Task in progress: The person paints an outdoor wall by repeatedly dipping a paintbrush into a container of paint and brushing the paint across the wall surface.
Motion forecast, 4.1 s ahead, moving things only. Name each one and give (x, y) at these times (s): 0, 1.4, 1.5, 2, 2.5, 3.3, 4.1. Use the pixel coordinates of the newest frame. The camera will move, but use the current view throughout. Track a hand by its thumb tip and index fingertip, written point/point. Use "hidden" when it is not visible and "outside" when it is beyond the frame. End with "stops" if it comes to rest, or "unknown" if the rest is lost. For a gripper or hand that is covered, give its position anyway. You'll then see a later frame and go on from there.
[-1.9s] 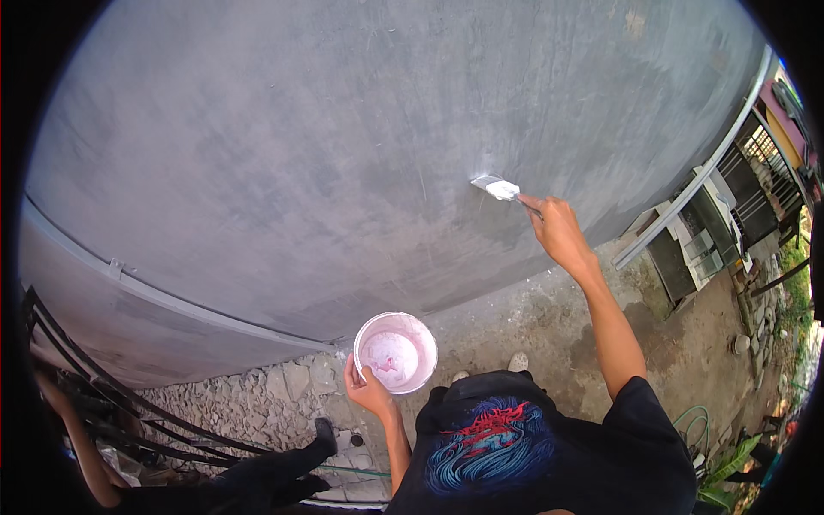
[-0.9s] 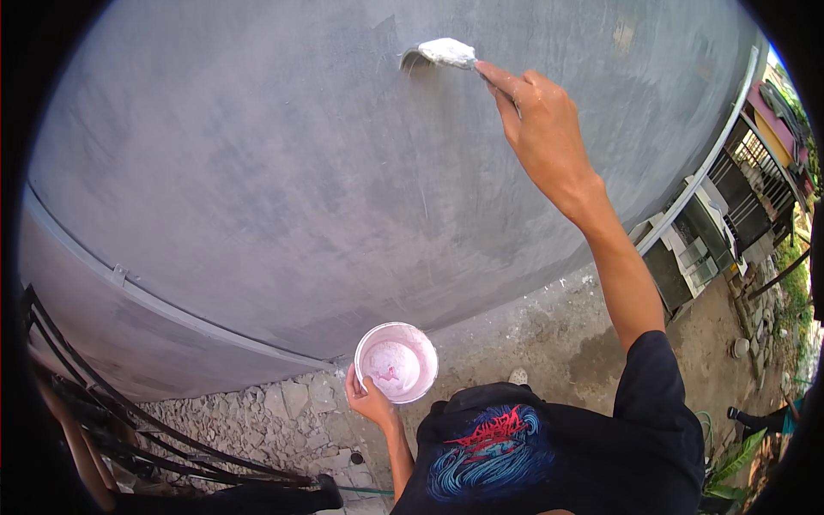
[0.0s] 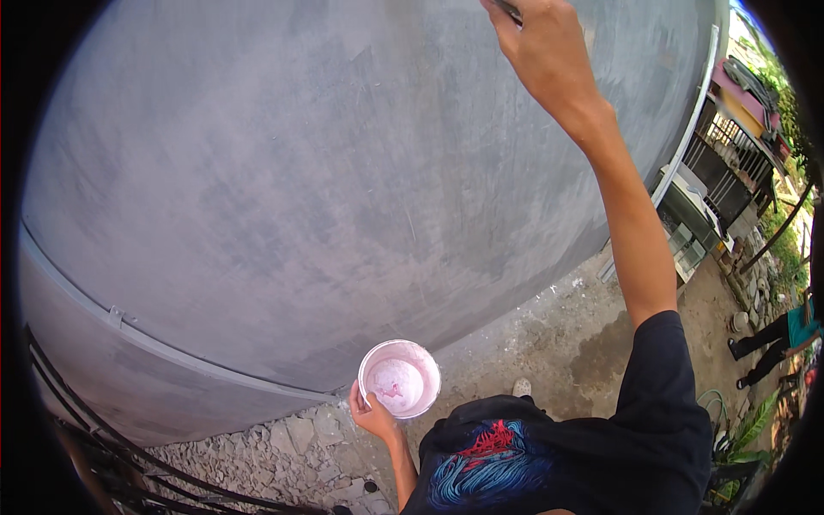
paintbrush crusted with white paint: (505, 6) (550, 415) (550, 427) (494, 421) (471, 414) (476, 426) (480, 449)
small paint bucket with yellow label: (399, 379) (459, 415) (466, 407) (453, 385) (441, 387) (450, 402) (452, 424)
left hand: (370, 395)/(356, 382) (425, 411)/(421, 392) (431, 405)/(428, 384) (417, 399)/(411, 376) (416, 412)/(407, 394) (427, 428)/(423, 417) (416, 429)/(407, 413)
right hand: (484, 15)/outside (576, 438)/(560, 430) (578, 452)/(564, 444) (521, 453)/(520, 435) (496, 442)/(495, 424) (498, 453)/(498, 437) (514, 463)/(514, 449)

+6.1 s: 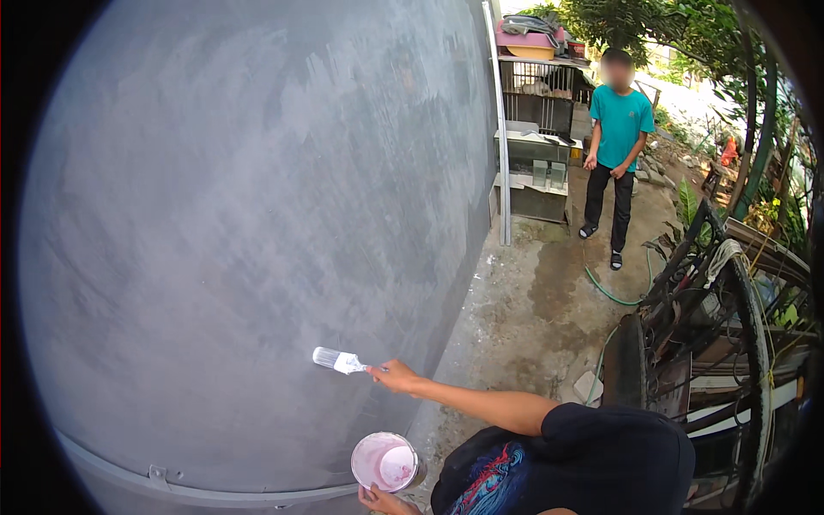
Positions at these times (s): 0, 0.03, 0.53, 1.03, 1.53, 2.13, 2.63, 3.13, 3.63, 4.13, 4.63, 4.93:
paintbrush crusted with white paint: (349, 364) (346, 362) (225, 258) (360, 378) (240, 263) (371, 384) (378, 410) (372, 413) (371, 411) (391, 383) (287, 232) (378, 342)
small paint bucket with yellow label: (388, 463) (386, 464) (389, 437) (391, 458) (392, 455) (356, 447) (342, 404) (339, 404) (335, 401) (367, 422) (373, 437) (374, 451)
left hand: (372, 482)/(361, 486) (371, 481)/(360, 484) (372, 458)/(359, 457) (377, 477)/(364, 478) (374, 474)/(361, 475) (339, 462)/(321, 468) (341, 422)/(318, 428) (349, 421)/(327, 426) (348, 425)/(329, 429) (345, 436)/(333, 436) (351, 455)/(341, 458) (353, 468)/(343, 473)
right hand: (358, 362)/(372, 377) (359, 363)/(373, 378) (267, 267)/(283, 297) (371, 373)/(384, 384) (287, 291)/(302, 315) (404, 390)/(416, 396) (426, 412)/(399, 406) (423, 414)/(396, 408) (417, 414)/(393, 407) (427, 379)/(420, 370) (339, 263)/(318, 245) (404, 345)/(388, 339)

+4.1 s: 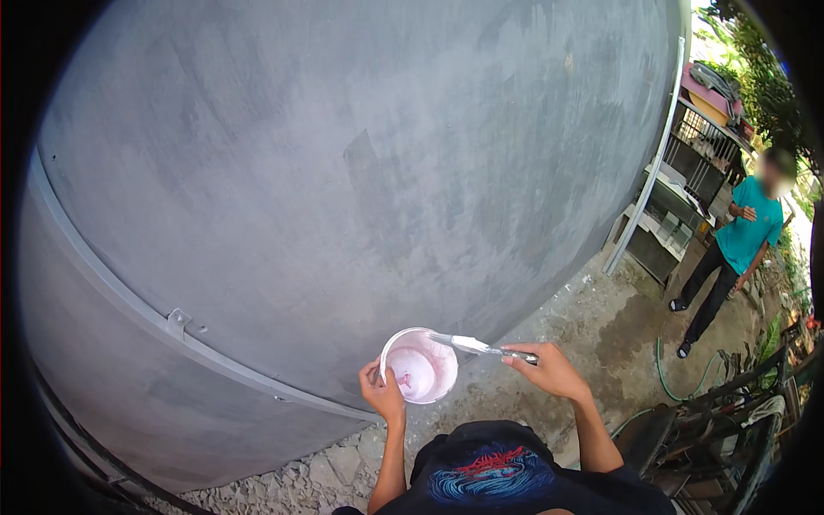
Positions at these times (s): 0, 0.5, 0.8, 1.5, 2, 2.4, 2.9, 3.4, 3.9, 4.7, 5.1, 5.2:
paintbrush crusted with white paint: (472, 345) (461, 154) (473, 299) (441, 180) (452, 165) (448, 277) (501, 385) (550, 424) (601, 430) (529, 412) (495, 383) (486, 383)
small paint bucket with yellow label: (418, 366) (412, 382) (404, 394) (412, 387) (404, 385) (418, 392) (453, 391) (534, 403) (597, 397) (518, 384) (484, 353) (475, 351)
left hand: (390, 368)/(379, 362) (381, 386)/(370, 385) (374, 399)/(362, 398) (382, 391)/(368, 389) (372, 390)/(361, 388) (389, 395)/(376, 394) (427, 380)/(415, 374) (515, 393)/(511, 382) (572, 403)/(573, 396) (496, 405)/(495, 408) (466, 380)/(465, 382) (461, 376)/(457, 375)
right hand: (509, 360)/(505, 348) (497, 209)/(487, 182) (494, 315)/(483, 302) (482, 228)/(465, 205) (493, 208)/(478, 184) (480, 303)/(468, 288) (530, 410)/(524, 393) (562, 455)/(557, 436) (598, 468)/(603, 447) (548, 445)/(546, 425) (518, 416)/(513, 396) (515, 410)/(510, 392)

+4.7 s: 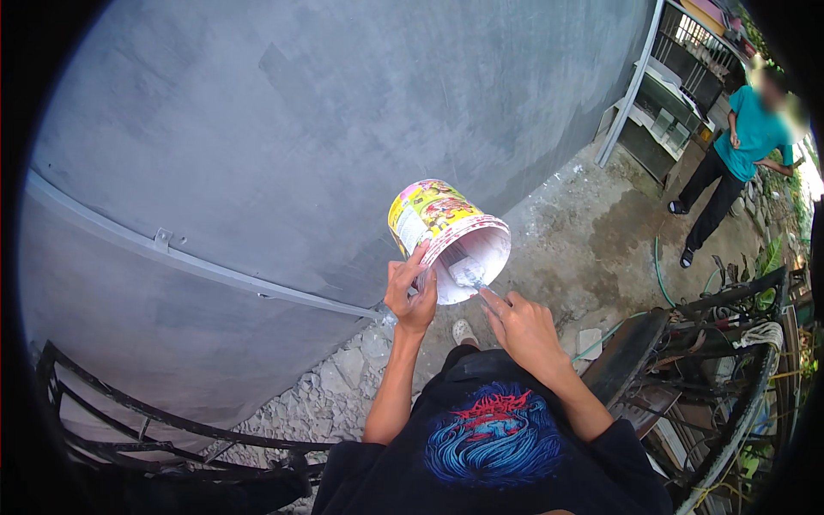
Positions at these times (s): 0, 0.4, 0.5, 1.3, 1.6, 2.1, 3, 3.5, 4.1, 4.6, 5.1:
paintbrush crusted with white paint: (467, 274) (435, 245) (428, 247) (447, 114) (417, 107) (429, 153) (435, 133) (449, 161) (521, 276) (572, 342) (584, 349)
small paint bucket with yellow label: (448, 241) (416, 213) (413, 214) (395, 293) (394, 335) (413, 382) (421, 383) (407, 277) (494, 256) (559, 319) (591, 327)
left hand: (430, 266)/(421, 264) (404, 242)/(395, 241) (403, 240)/(394, 237) (381, 312)/(367, 313) (395, 355)/(380, 362) (412, 396)/(406, 404) (420, 392)/(420, 400) (398, 293)/(384, 289) (473, 236)/(483, 223) (557, 288)/(570, 277) (591, 296)/(603, 286)
right hand: (492, 314)/(488, 290) (460, 280)/(455, 259) (457, 275)/(453, 255) (474, 140)/(468, 156) (445, 133)/(444, 149) (445, 166)/(448, 184) (455, 148)/(458, 167) (462, 173)/(465, 189) (520, 303)/(517, 312) (561, 366)/(560, 367) (575, 375)/(580, 367)

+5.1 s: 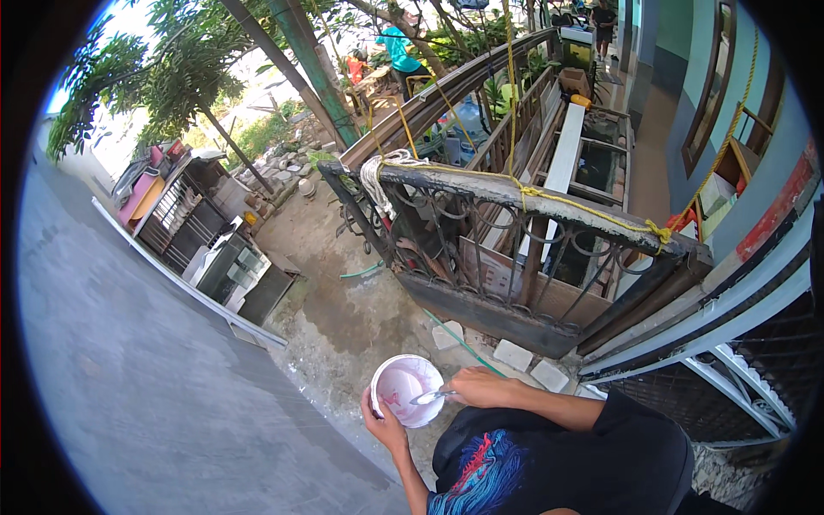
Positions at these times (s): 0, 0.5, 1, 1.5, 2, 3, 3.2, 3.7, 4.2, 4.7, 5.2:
paintbrush crusted with white paint: (427, 398) (386, 433) outside outside outside outside hidden outside hidden hidden hidden
small paint bucket with yellow label: (408, 391) (358, 430) outside outside outside outside outside outside outside outside outside
left hand: (379, 400)/(369, 389) (344, 451)/(327, 445) outside outside outside outside outside outside outside outside outside
right hand: (453, 399)/(446, 394) (415, 432)/(397, 428) outside outside outside outside unknown

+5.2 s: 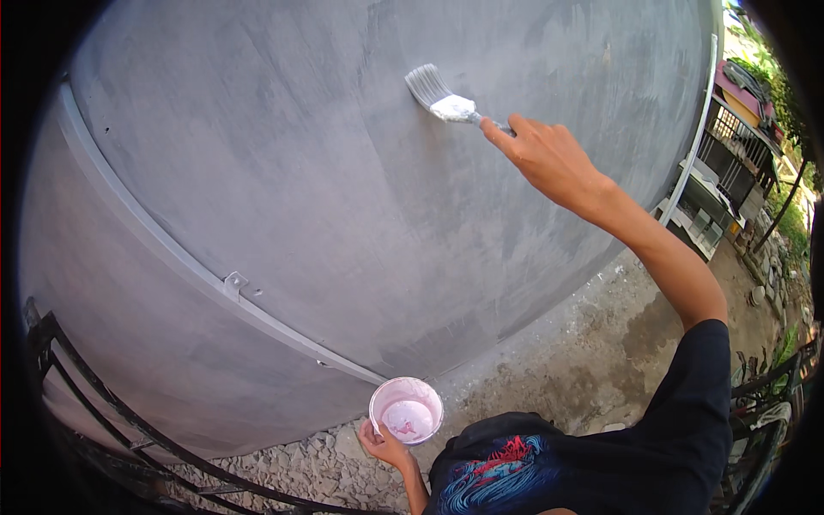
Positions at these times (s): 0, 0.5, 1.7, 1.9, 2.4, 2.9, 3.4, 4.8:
paintbrush crusted with white paint: (457, 109) (458, 72) (393, 378) (379, 385) (364, 392) (365, 396) (372, 358) (432, 270)
small paint bucket with yellow label: (406, 411) (424, 404) (356, 368) (338, 377) (326, 384) (329, 383) (365, 396) (404, 462)
left hand: (379, 423)/(369, 421) (396, 419)/(383, 418) (321, 394)/(298, 388) (316, 412)/(294, 411) (318, 420)/(299, 428) (326, 422)/(310, 433) (341, 409)/(332, 408) (405, 467)/(400, 468)
right hand: (521, 143)/(496, 123) (521, 83)/(505, 72) (474, 382)/(429, 375) (456, 396)/(412, 386) (442, 404)/(388, 395) (439, 408)/(395, 397) (431, 362)/(420, 345) (476, 278)/(454, 262)

